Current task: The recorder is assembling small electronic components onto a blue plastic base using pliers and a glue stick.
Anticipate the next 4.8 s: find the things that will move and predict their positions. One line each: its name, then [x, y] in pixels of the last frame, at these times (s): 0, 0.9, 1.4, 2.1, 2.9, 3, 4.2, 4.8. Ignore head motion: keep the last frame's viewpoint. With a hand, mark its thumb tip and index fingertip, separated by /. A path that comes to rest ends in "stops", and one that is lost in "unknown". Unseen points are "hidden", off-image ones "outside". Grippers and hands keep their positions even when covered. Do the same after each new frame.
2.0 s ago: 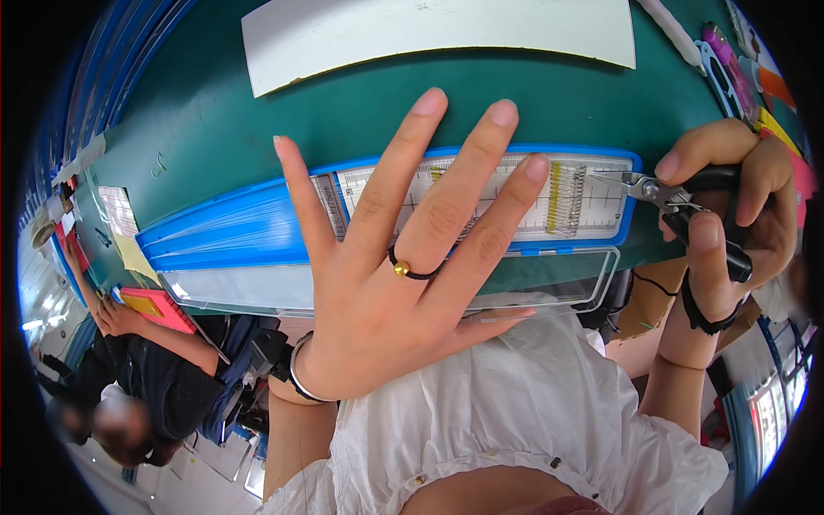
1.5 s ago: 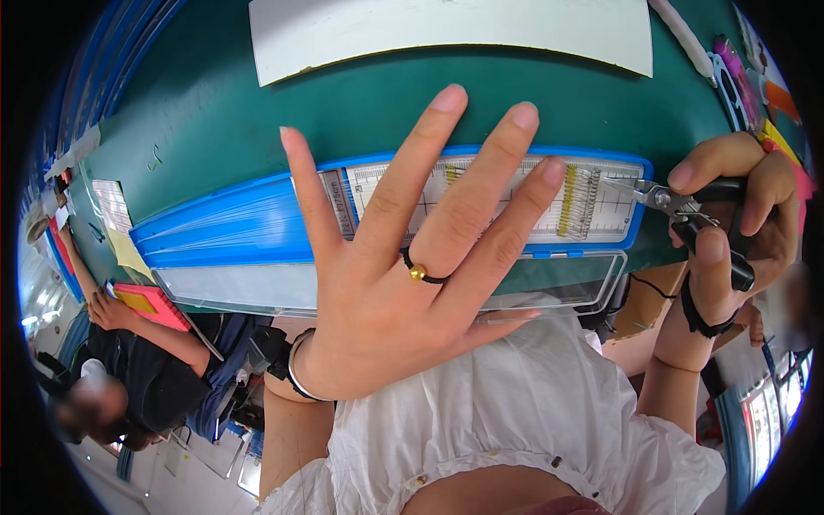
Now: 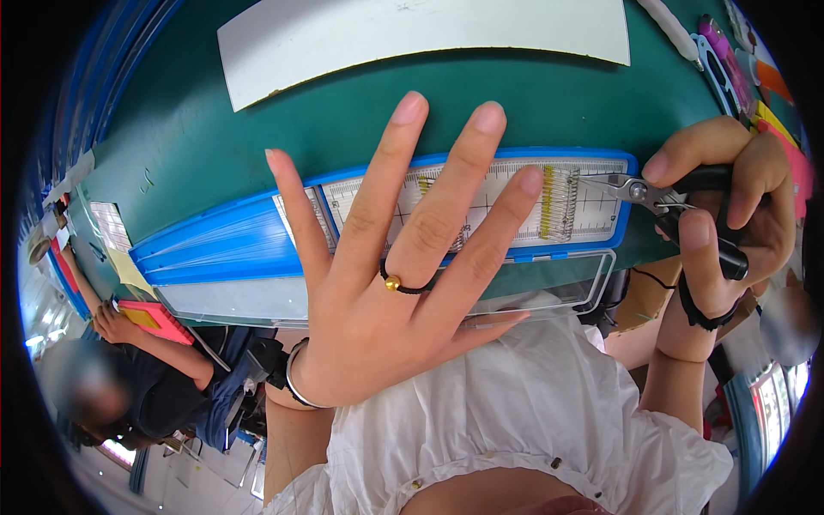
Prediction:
black-handled pliers: [667, 200] [672, 224] [666, 220] [669, 212] [667, 203] [670, 202] [800, 213] hidden
right hand: [691, 207]/[735, 190] [692, 225]/[733, 222] [689, 219]/[730, 219] [691, 215]/[732, 214] [690, 206]/[727, 201] [689, 205]/[726, 199] [796, 199]/[795, 199] unknown

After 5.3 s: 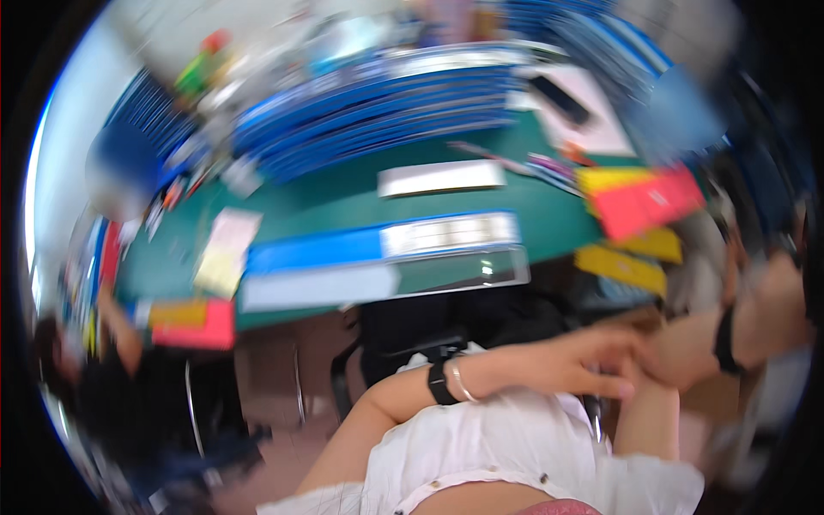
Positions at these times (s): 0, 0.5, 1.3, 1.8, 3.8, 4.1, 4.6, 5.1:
black-handled pliers: [715, 230] [634, 216] [457, 285] [453, 278] [459, 270] [491, 230] [533, 184] [504, 199]
left hand: [627, 397]/[649, 367] [283, 267]/[290, 274] [258, 244]/[245, 240] [260, 246]/[243, 243] [271, 246]/[244, 228] [355, 229]/[328, 193] [443, 217]/[429, 179] [446, 226]/[419, 185]

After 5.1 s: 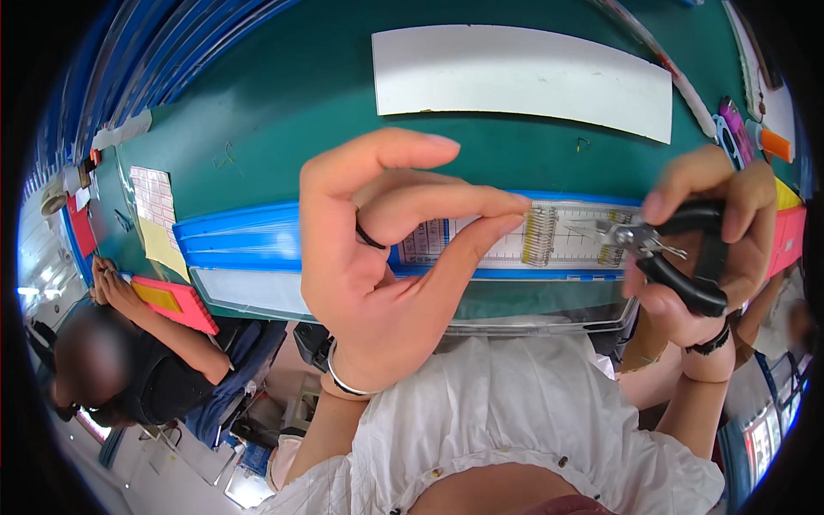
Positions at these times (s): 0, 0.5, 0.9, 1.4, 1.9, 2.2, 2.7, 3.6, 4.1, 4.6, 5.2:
black-handled pliers: [654, 242] [636, 233] [630, 228] [637, 227] [634, 229] stops
left hand: [493, 217]/[424, 133] [499, 218]/[429, 175] [531, 304]/[498, 242] [531, 343]/[507, 222] [522, 341]/[512, 225] [507, 336]/[499, 223] [509, 337]/[502, 220] [503, 336]/[508, 225] [503, 336]/[508, 229] [504, 337]/[506, 227] [505, 334]/[500, 219]
right hand: [641, 314]/[722, 215] [620, 303]/[698, 215] [628, 281]/[694, 215] [652, 229]/[697, 230] [653, 229]/[693, 232] [645, 228]/[691, 229] [649, 229]/[696, 230] [649, 231]/[691, 232] [652, 231]/[696, 233] [644, 230]/[689, 232] [645, 233]/[693, 230]

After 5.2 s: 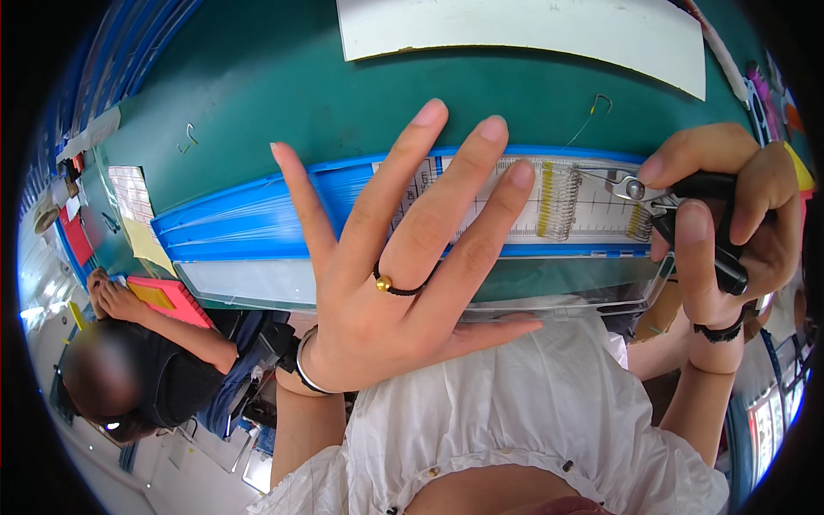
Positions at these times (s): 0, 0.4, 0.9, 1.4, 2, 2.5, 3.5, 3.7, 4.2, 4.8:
black-handled pliers: [664, 200] [665, 205] [663, 204] [666, 206] [666, 203] [671, 197] [744, 240] [732, 240] [739, 233] [728, 212]
left hand: [517, 315]/[509, 183] [518, 316]/[516, 187] [520, 314]/[513, 183] [515, 315]/[510, 180] [518, 315]/[513, 180] [525, 309]/[510, 172] [604, 199]/[623, 199] [604, 203]/[625, 199] [638, 294]/[648, 216] [571, 310]/[594, 192]
right hand: [685, 203]/[736, 204] [677, 219]/[737, 209] [678, 219]/[733, 209] [676, 199]/[731, 206] [675, 206]/[736, 205] [691, 192]/[741, 201] [763, 245]/[781, 239] [752, 249]/[777, 235] [772, 266]/[773, 225] [757, 214]/[773, 210]

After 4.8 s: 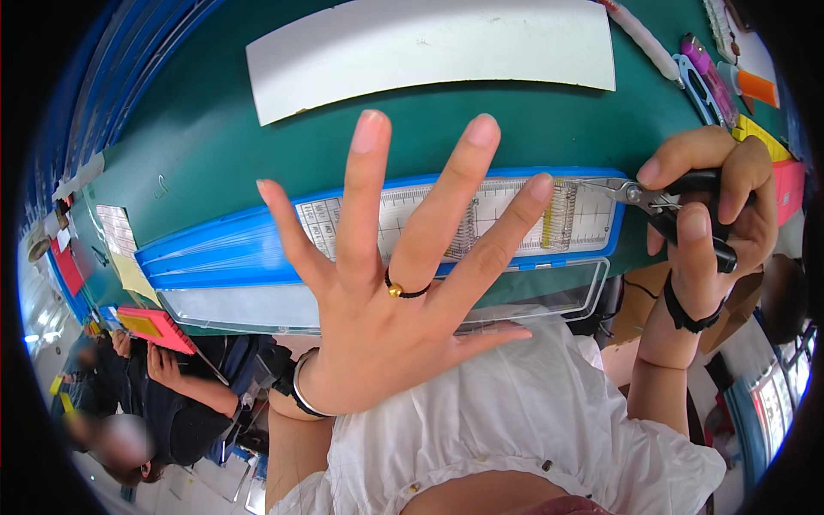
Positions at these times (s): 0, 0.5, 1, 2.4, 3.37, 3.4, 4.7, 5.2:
black-handled pliers: [661, 202] [662, 207] [664, 207] [657, 210] [659, 209] [659, 208] [658, 199] [700, 204]
left hand: [513, 320]/[515, 204] [522, 325]/[515, 208] [520, 321]/[506, 207] [521, 315]/[508, 194] [509, 318]/[513, 197] [508, 318]/[513, 197] [506, 312]/[525, 192] [476, 344]/[354, 174]
right hand: [693, 198]/[722, 190] [692, 208]/[723, 196] [691, 210]/[721, 201] [678, 209]/[717, 200] [680, 211]/[717, 201] [680, 212]/[717, 200] [678, 191]/[718, 187] [680, 211]/[726, 212]

